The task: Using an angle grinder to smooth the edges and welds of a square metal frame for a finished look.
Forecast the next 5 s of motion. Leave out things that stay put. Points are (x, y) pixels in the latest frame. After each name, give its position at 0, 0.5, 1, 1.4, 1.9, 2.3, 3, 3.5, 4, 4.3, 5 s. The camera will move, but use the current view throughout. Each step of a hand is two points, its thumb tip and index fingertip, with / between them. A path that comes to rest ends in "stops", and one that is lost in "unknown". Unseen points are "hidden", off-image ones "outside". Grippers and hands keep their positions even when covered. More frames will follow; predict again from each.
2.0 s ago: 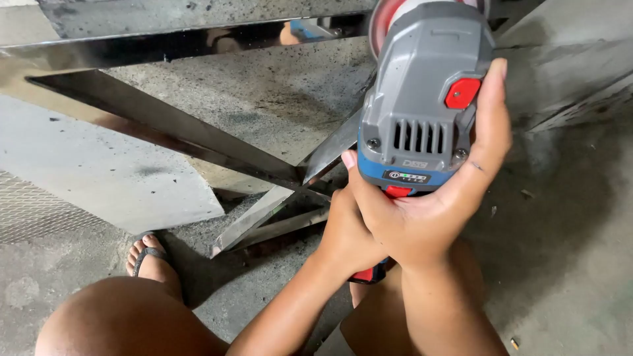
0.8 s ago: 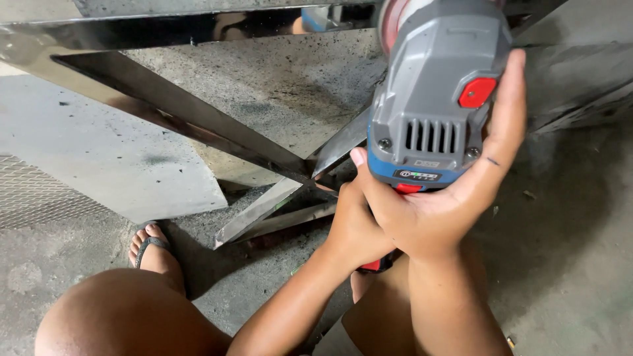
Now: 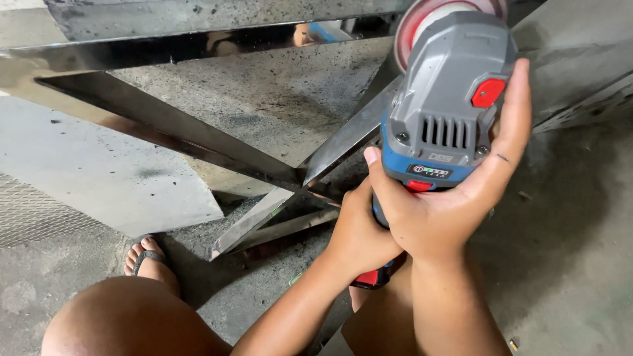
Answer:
blue and grey cordless angle grinder: (441, 133) (396, 144) (440, 131) (434, 134) (416, 138) (441, 131) (392, 141) (391, 144) (396, 146) (390, 149) (389, 154)
left hand: (412, 217)/(408, 182) (396, 210)/(398, 189) (411, 216)/(405, 176) (413, 215)/(407, 179) (397, 206)/(405, 182) (408, 214)/(403, 173) (387, 208)/(389, 184) (386, 210)/(388, 191) (400, 213)/(401, 185) (398, 211)/(397, 186) (399, 211)/(402, 186)
right hand: (381, 144)/(521, 76) (339, 159)/(468, 75) (375, 144)/(519, 71) (368, 146)/(512, 72) (346, 155)/(489, 70) (373, 140)/(518, 76) (325, 156)/(460, 77) (321, 161)/(455, 77) (334, 162)/(462, 84) (326, 168)/(456, 85) (329, 171)/(454, 86)

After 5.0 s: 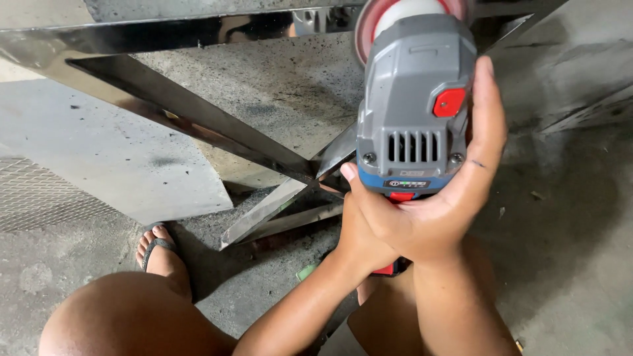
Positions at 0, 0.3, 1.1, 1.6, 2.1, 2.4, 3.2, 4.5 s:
blue and grey cordless angle grinder: (411, 146) (438, 137) (432, 141) (474, 125) (459, 133) (428, 143) (497, 134) (408, 145)
left hand: (417, 205)/(421, 180) (421, 202)/(427, 180) (427, 200)/(427, 176) (430, 209)/(423, 176) (428, 208)/(425, 178) (424, 196)/(427, 155) (431, 219)/(426, 183) (401, 211)/(403, 186)
right hand: (351, 162)/(489, 76) (376, 153)/(523, 72) (371, 155)/(513, 76) (402, 132)/(560, 76) (397, 139)/(543, 81) (368, 151)/(506, 85) (422, 134)/(586, 94) (343, 161)/(483, 81)

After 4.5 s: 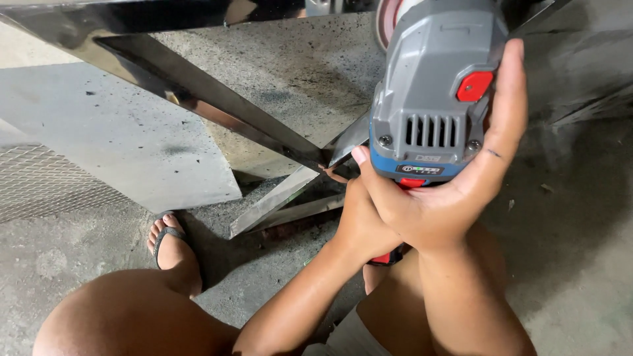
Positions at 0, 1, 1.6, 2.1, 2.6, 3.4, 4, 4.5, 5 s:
blue and grey cordless angle grinder: (428, 131) (424, 134) (521, 137) (624, 125) (560, 114) (482, 117) (495, 113) (469, 120) (501, 112)
left hand: (417, 199)/(419, 174) (421, 203)/(422, 176) (458, 219)/(443, 173) (506, 226)/(493, 165) (492, 210)/(476, 150) (460, 201)/(442, 152) (458, 200)/(447, 152) (451, 197)/(437, 154) (453, 196)/(445, 148)
right hand: (363, 146)/(515, 61) (361, 153)/(517, 64) (509, 185)/(599, 109) outside/(592, 100) (618, 129)/(535, 101) (499, 137)/(515, 71) (506, 129)/(530, 74) (485, 143)/(509, 72) (524, 124)/(503, 86)

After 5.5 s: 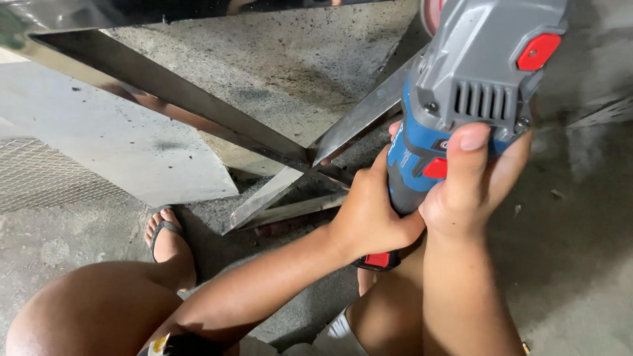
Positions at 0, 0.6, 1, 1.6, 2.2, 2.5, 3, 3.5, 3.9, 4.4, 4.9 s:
blue and grey cordless angle grinder: (467, 115) (433, 118) (478, 112) (418, 124) (456, 113) (411, 123) (434, 118) (488, 112) (531, 120) (477, 123) (461, 112)
left hand: (423, 205)/(415, 155) (420, 201)/(405, 147) (416, 208)/(412, 159) (410, 202)/(397, 157) (413, 209)/(408, 157) (410, 203)/(391, 158) (405, 208)/(395, 154) (424, 212)/(414, 159) (447, 219)/(436, 163) (440, 211)/(437, 157) (425, 202)/(417, 148)
right hand: (469, 131)/(486, 81) (431, 139)/(453, 60) (495, 128)/(462, 89) (413, 151)/(443, 74) (454, 131)/(461, 86) (410, 151)/(439, 78) (429, 140)/(451, 75) (431, 148)/(575, 72) (449, 125)/outside (409, 138)/(588, 62) (390, 127)/(558, 49)

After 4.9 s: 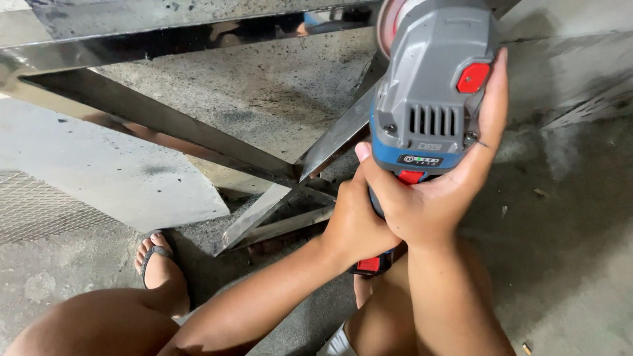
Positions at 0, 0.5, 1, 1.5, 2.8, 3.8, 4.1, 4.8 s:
blue and grey cordless angle grinder: (430, 123) (425, 124) (434, 118) (423, 119) (420, 122) (441, 117) (406, 126) (433, 121)
left hand: (407, 208)/(397, 157) (405, 209)/(397, 162) (400, 213)/(391, 166) (393, 212)/(381, 164) (392, 214)/(382, 165) (402, 210)/(390, 157) (396, 208)/(389, 161) (400, 212)/(388, 170)
right hand: (366, 140)/(503, 65) (362, 140)/(496, 69) (368, 131)/(507, 68) (351, 140)/(489, 65) (350, 136)/(489, 70) (366, 133)/(514, 72) (335, 156)/(471, 66) (360, 136)/(503, 72)

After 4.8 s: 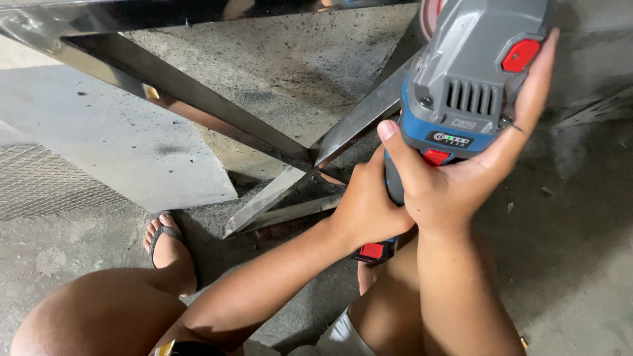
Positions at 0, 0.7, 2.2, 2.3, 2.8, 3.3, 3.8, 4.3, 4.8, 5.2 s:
blue and grey cordless angle grinder: (465, 103) (448, 107) (421, 110) (429, 108) (390, 120) (422, 115) (399, 122) (396, 124) (410, 121) (379, 126)
left hand: (421, 196)/(410, 154) (418, 193)/(412, 151) (406, 196)/(404, 147) (408, 203)/(399, 152) (403, 195)/(401, 157) (408, 204)/(396, 153) (401, 202)/(398, 176) (402, 196)/(403, 156) (402, 204)/(402, 166) (399, 195)/(393, 155)
right hand: (391, 115)/(551, 50) (375, 131)/(528, 50) (348, 131)/(499, 45) (357, 129)/(509, 48) (326, 152)/(458, 46) (352, 145)/(494, 58) (334, 151)/(468, 57) (334, 153)/(462, 55) (344, 143)/(480, 64) (319, 155)/(462, 51)

